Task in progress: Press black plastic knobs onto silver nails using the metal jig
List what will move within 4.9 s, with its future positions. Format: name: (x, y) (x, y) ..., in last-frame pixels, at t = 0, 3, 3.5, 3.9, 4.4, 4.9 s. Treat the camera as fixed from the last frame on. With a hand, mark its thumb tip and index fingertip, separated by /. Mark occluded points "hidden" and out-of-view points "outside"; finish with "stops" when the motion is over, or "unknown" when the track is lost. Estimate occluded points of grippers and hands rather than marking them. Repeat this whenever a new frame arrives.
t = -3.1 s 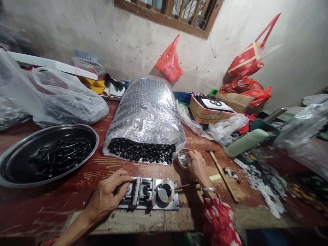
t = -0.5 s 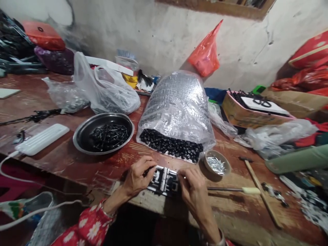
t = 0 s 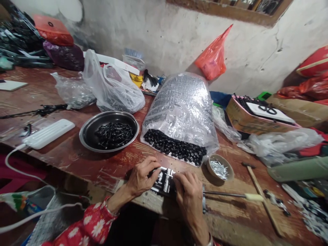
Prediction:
metal jig lever with cream handle: (227, 194) hidden hidden hidden (231, 208) (229, 194)
bunch of nails with black knobs: hidden (160, 178) (157, 180) (157, 179) (113, 136) hidden
left hand: (158, 169)/(162, 167) (163, 190)/(164, 165) (156, 184)/(163, 180) (160, 182)/(165, 180) (117, 135)/(115, 133) (162, 148)/(164, 146)

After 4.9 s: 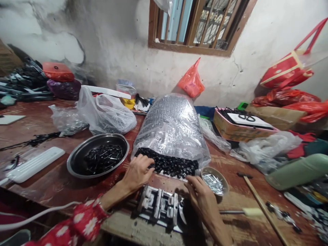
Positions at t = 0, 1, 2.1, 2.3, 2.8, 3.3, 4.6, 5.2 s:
left hand: (152, 166)/(153, 164) (149, 196)/(153, 195) (147, 198)/(150, 198) (147, 198)/(150, 198) (148, 200)/(151, 199) (145, 204)/(149, 202) (159, 168)/(160, 167) (151, 192)/(154, 194)
right hand: (188, 182)/(185, 179) (174, 203)/(171, 201) (170, 209)/(169, 215) (170, 209)/(168, 213) (170, 210)/(167, 209) (169, 210)/(167, 208) (168, 170)/(167, 169) (177, 198)/(173, 198)

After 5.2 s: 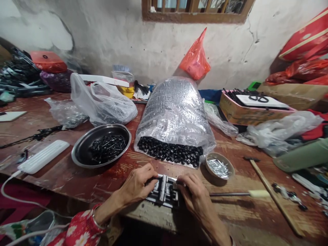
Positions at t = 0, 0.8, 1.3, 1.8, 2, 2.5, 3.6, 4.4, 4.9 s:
left hand: (155, 179)/(158, 180) (157, 178)/(160, 177) (156, 178)/(160, 177) (158, 170)/(158, 169) (161, 159)/(161, 158) (162, 158)/(162, 157) (163, 157)/(162, 158) (168, 172)/(170, 178) (163, 180)/(164, 184)
right hand: (181, 183)/(177, 183) (175, 183)/(173, 186) (175, 183)/(174, 187) (180, 171)/(176, 172) (180, 163)/(177, 161) (192, 160)/(190, 159) (222, 165)/(219, 167) (188, 177)/(186, 182) (218, 171)/(216, 171)

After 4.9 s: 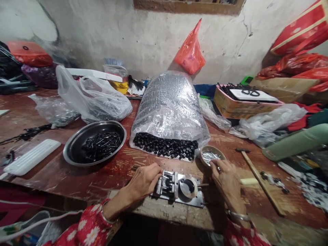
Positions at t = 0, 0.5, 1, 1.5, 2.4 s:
left hand: (159, 174)/(160, 178) (153, 172)/(156, 176) (153, 182)/(158, 183) (150, 162)/(153, 165) (151, 183)/(152, 165)
right hand: (212, 163)/(210, 163) (211, 164)/(210, 163) (213, 164)/(212, 163) (213, 174)/(212, 170) unknown

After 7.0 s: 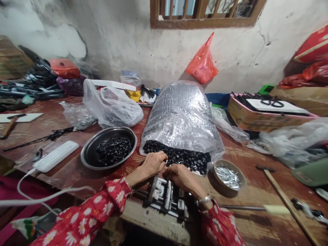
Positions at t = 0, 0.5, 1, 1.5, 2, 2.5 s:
left hand: (164, 163)/(166, 162) (160, 174)/(164, 174) (157, 194)/(164, 193) (156, 194)/(162, 192) (156, 196)/(160, 196) (167, 166)/(166, 164)
right hand: (173, 176)/(163, 179) (187, 184)/(186, 188) (182, 201)/(180, 202) (180, 204)/(177, 202) (181, 203)/(179, 209) (183, 172)/(182, 173)

